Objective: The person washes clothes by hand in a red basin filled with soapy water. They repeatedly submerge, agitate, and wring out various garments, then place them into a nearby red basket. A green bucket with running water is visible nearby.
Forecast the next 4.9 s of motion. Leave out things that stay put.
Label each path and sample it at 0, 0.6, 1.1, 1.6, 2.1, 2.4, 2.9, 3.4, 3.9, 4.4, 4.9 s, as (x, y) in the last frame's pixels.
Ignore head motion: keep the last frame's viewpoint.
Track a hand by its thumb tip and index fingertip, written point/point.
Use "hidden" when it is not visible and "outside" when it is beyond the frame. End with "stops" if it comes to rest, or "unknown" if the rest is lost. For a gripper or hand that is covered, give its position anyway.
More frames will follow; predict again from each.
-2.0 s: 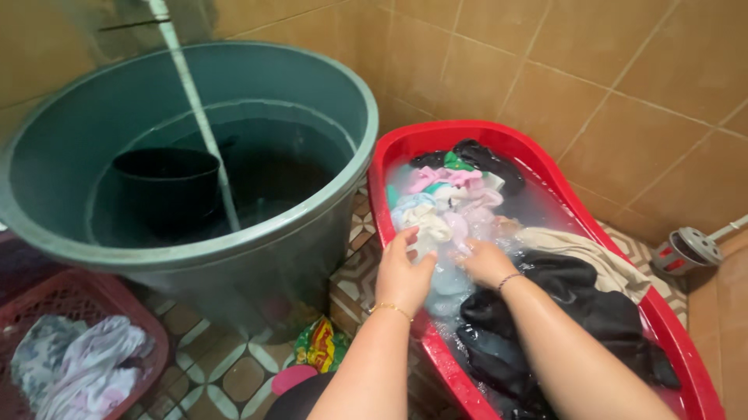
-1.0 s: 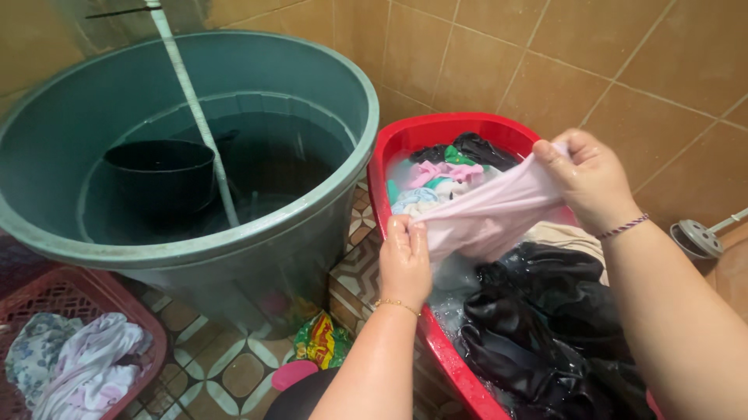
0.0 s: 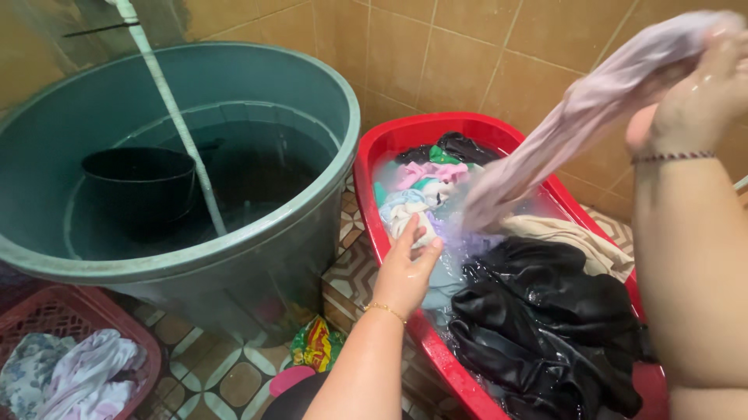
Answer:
pale pink and tan garments: (573, 123) (541, 209) (511, 140) (489, 156) (414, 230) (409, 226) (532, 161) (486, 216) (510, 206) (481, 217) (390, 227)
left hand: (439, 245)/(413, 215) (445, 247)/(431, 228) (443, 244)/(432, 228) (425, 248)/(415, 240) (426, 272)/(415, 256) (447, 285)/(417, 247) (481, 228)/(473, 213) (486, 179)/(480, 182) (497, 190)/(515, 201) (516, 248)/(500, 244) (412, 289)/(327, 222)
right hand: (719, 29)/(710, 33) (482, 219)/(486, 214) (576, 17)/(571, 28) (560, 6)/(550, 20) (415, 270)/(411, 266) (425, 247)/(418, 244) (667, 78)/(650, 99) (484, 220)/(499, 184) (537, 181)/(513, 170) (465, 204)/(470, 197) (366, 234)/(375, 222)

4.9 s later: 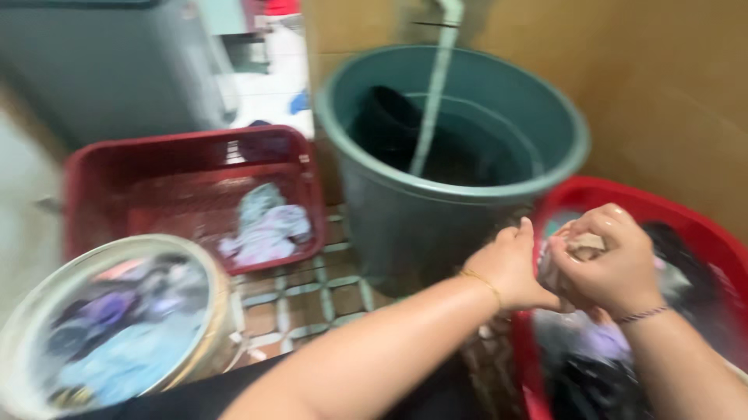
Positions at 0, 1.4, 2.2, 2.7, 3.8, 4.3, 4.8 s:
pale pink and tan garments: (579, 251) (259, 209) stops
white garment: (581, 274) (581, 274) (581, 274) (581, 274) (581, 274) (602, 293) (632, 320)
light blue garment: (614, 261) (614, 261) (614, 261) (614, 261) (614, 261) (614, 261) (634, 279)
grey-mauve garment: hidden hidden (616, 357) (658, 366) (633, 351) hidden hidden
left hand: (561, 309)/(522, 220) (429, 226)/(437, 203) (615, 314)/(610, 296) (614, 330)/(610, 297) (608, 370)/(606, 354) (591, 311)/(595, 276) (588, 315)/(597, 285)
right hand: (556, 242)/(572, 237) (594, 326)/(623, 301) (589, 357)/(629, 338) (710, 406)/(712, 395) (668, 372)/(682, 378) (614, 292)/(633, 271) (583, 348)/(587, 344)

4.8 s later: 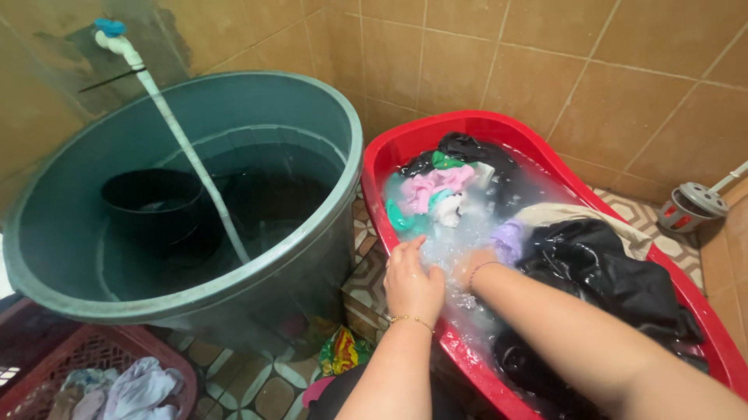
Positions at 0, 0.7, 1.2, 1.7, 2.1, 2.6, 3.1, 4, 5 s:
white garment: (455, 247) (505, 260) (499, 263) (493, 251) (572, 198) (459, 208) (463, 219) (498, 226) (476, 207)
bright pink garment: (435, 184) (435, 184) (435, 184) (435, 184) (435, 184) (435, 184) (435, 184) (435, 185) (458, 177)
light blue garment: (436, 221) (467, 237) (498, 239) (469, 249) stops
left hand: (432, 268)/(420, 237) (457, 267)/(442, 259) (451, 267)/(456, 263) (450, 250)/(451, 255) (442, 256)/(425, 235) (473, 305)/(459, 289) (437, 254)/(440, 237) (435, 256)/(423, 233) (442, 255)/(434, 236)
right hand: (455, 274)/(456, 266) (546, 234)/(548, 230) (587, 219)/(594, 218) (526, 246)/(511, 234) (648, 141)/(641, 105) (468, 234)/(462, 223) (435, 171)/(441, 168) (423, 198)/(430, 194) (465, 152)/(461, 152)

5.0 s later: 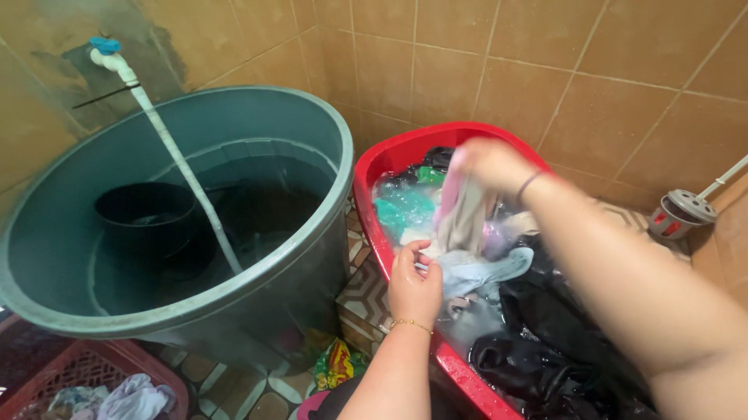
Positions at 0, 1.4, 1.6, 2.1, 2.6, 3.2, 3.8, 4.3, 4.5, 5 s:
white garment: (467, 216) (467, 240) (469, 202) (492, 220) (484, 217) (445, 211) (323, 249) outside outside outside
bright pink garment: (450, 187) (466, 264) (464, 237) (495, 258) (499, 258) (392, 263) (239, 271) outside outside outside
left hand: (435, 265)/(427, 246) (464, 249)/(446, 218) (405, 221)/(429, 250) (481, 213)/(501, 231) (492, 238)/(495, 227) (486, 241)/(470, 226) (302, 306)/(263, 262) outside outside (415, 296)/(413, 290)
right hand: (456, 162)/(452, 162) (467, 252)/(460, 228) (481, 220)/(485, 193) (493, 210)/(487, 189) (545, 215)/(471, 178) (428, 224)/(442, 213) (338, 176)/(317, 169) outside (198, 402)/(184, 397) (431, 297)/(426, 276)

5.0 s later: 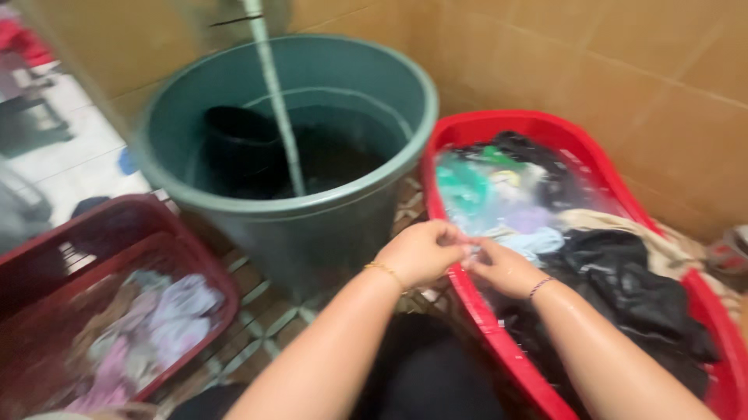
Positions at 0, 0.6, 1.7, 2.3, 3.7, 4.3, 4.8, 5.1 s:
teal printed garment: (462, 184) (462, 184) (517, 180) (552, 222) (543, 247) (497, 231) (519, 233) (510, 222)
light blue garment: (528, 243) (528, 246) (602, 215) stops
left hand: (466, 251)/(462, 248) (475, 231)/(463, 204) (498, 238)/(465, 193) (503, 220)/(488, 225) (500, 225)/(478, 225) (472, 243)/(478, 233) (472, 257)/(461, 256) (474, 236)/(472, 221)
right hand: (472, 266)/(470, 246) (551, 265)/(556, 260) (549, 171)/(531, 170) (626, 221)/(602, 210) (580, 258)/(575, 223) (497, 220)/(497, 182) (478, 244)/(472, 235) (533, 203)/(512, 178)

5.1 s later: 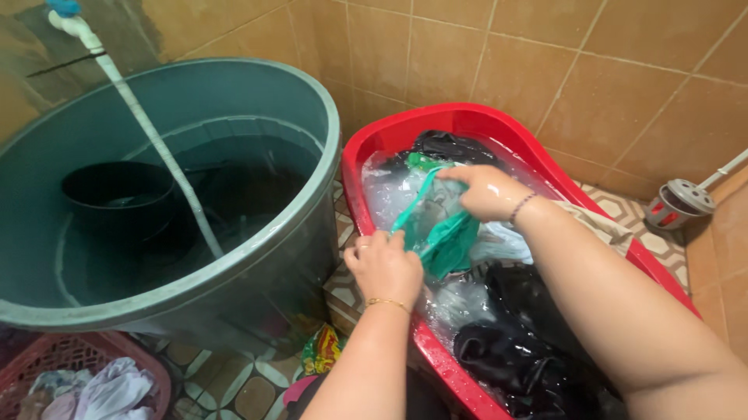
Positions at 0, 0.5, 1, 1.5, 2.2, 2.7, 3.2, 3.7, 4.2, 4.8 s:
teal printed garment: (442, 231) (429, 174) (416, 191) (413, 210) (454, 245) (487, 244) (472, 234) (498, 237) (507, 242) (478, 262)
left hand: (408, 255)/(404, 237) (396, 228)/(368, 214) (407, 232)/(382, 219) (444, 265)/(384, 207) (455, 259)/(440, 221) (458, 197)/(483, 214) (456, 215)/(462, 221) (510, 254)/(490, 236) (515, 268)/(509, 251) (484, 269)/(466, 251)
right hand: (461, 205)/(436, 181) (443, 132)/(437, 121) (423, 176)/(418, 174) (427, 205)/(416, 197) (456, 277)/(451, 223) (485, 257)/(484, 218) (475, 234)/(466, 225) (502, 224)/(483, 217) (542, 260)/(499, 210) (454, 219)/(461, 252)

